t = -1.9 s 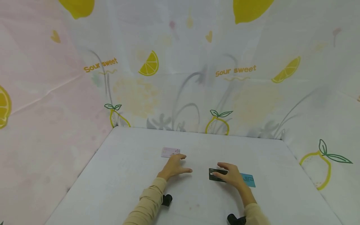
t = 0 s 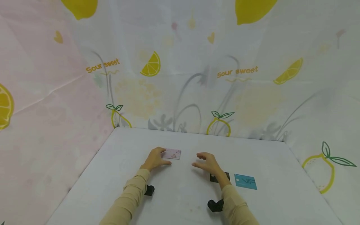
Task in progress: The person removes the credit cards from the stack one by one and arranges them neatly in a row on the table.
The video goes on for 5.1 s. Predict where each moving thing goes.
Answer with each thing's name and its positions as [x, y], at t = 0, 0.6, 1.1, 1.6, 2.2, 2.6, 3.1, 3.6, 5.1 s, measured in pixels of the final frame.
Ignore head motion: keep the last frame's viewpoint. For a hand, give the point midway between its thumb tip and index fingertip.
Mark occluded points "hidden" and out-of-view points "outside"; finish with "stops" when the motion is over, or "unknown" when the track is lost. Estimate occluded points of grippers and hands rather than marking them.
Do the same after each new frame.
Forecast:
right hand: [192, 160] [189, 159] [185, 158] [179, 157] [176, 157] [175, 158] [176, 158] [175, 158] [180, 160]

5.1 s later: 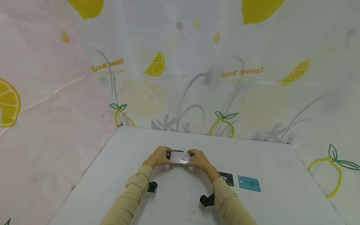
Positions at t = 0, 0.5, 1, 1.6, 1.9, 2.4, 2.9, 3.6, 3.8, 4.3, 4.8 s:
pink floral card: [180, 157] [184, 159] [187, 162] [191, 166] [193, 168] [196, 169] [198, 171] [200, 173] stops
left hand: [170, 159] [173, 160] [177, 163] [181, 167] [183, 169] [186, 170] [188, 172] [189, 174] stops
right hand: [183, 160] [187, 161] [190, 164] [194, 169] [196, 171] [199, 172] [202, 174] stops

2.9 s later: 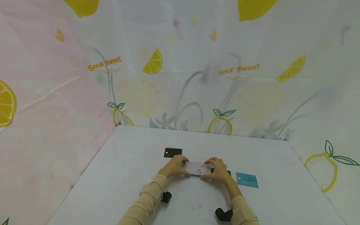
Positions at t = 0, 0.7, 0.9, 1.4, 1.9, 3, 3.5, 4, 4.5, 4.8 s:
left hand: [186, 169] [188, 172] [187, 173] [188, 173] [188, 173] [185, 170] [179, 165] [173, 157] [165, 155] [164, 155]
right hand: [200, 171] [201, 174] [201, 175] [201, 174] [200, 174] [198, 170] [193, 163] [185, 158] [180, 157] [178, 155]

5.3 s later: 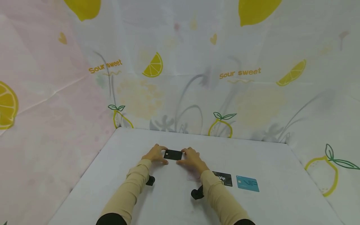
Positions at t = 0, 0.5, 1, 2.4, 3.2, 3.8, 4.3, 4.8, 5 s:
plain black chip card: [173, 155] [173, 155] [173, 155] [173, 155] [173, 155] [172, 158] [171, 163] [171, 168] [171, 170]
left hand: [164, 157] [165, 157] [165, 156] [165, 157] [164, 157] [163, 159] [163, 164] [162, 169] [162, 171]
right hand: [176, 158] [176, 158] [176, 158] [174, 157] [175, 158] [175, 161] [175, 166] [174, 171] [174, 172]

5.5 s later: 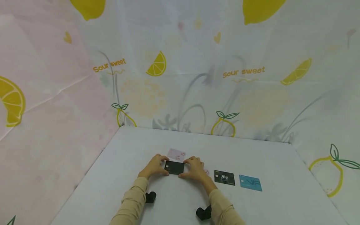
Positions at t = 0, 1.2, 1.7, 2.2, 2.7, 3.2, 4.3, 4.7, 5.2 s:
left hand: [166, 169] [166, 169] [166, 169] [165, 170] [166, 169] [165, 159] [167, 156] stops
right hand: [177, 170] [178, 170] [195, 159] [195, 159] [189, 160] [180, 157] stops

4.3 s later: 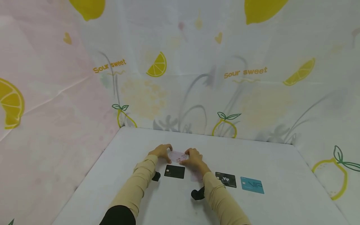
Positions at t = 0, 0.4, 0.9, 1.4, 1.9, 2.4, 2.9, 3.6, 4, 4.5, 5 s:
pink floral card: [178, 157] [178, 157] [176, 157] [175, 156] [172, 157] [166, 157] [159, 158] [150, 160] [147, 163] [145, 165] [146, 166]
left hand: [168, 157] [168, 158] [168, 158] [167, 158] [161, 158] [155, 157] [148, 157] [140, 160] [137, 163] [136, 165] [136, 167]
right hand: [180, 159] [179, 160] [179, 159] [179, 159] [175, 160] [169, 161] [163, 161] [153, 164] [150, 166] [149, 169] [150, 169]

